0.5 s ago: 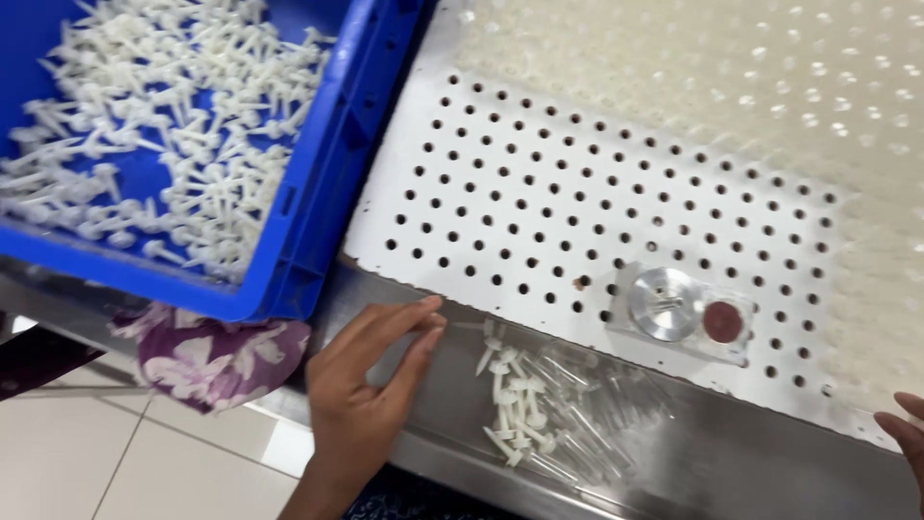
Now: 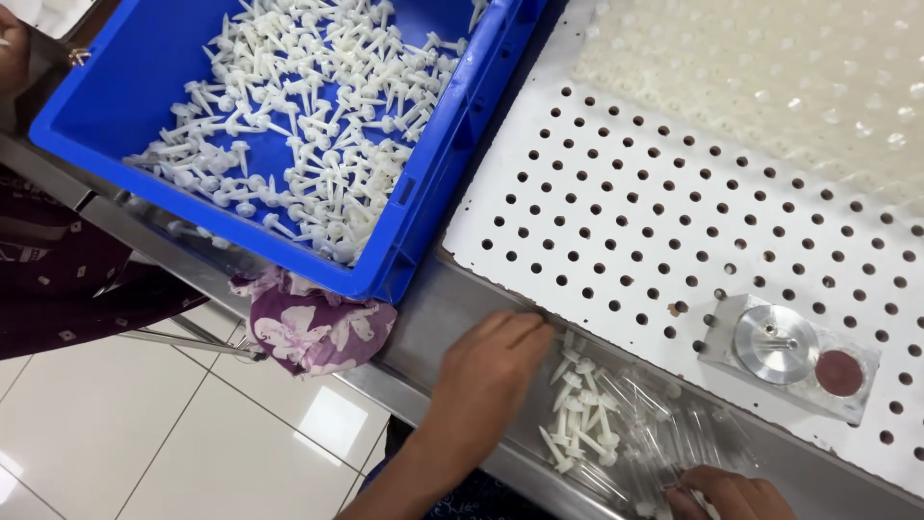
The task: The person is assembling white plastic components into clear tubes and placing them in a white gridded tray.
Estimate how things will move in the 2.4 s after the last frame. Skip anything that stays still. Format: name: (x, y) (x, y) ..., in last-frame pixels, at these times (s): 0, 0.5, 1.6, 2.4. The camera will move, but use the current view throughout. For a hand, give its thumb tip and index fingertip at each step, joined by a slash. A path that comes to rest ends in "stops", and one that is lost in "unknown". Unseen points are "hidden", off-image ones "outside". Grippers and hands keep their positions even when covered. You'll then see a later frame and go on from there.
clear plastic tube: (676, 484) (923, 425) (733, 488) hidden
left hand: (533, 354)/(546, 329) (533, 393)/(556, 367) (654, 457)/(665, 451) (608, 379)/(615, 331)
right hand: (672, 485)/(691, 482) outside (767, 505)/(776, 484) outside

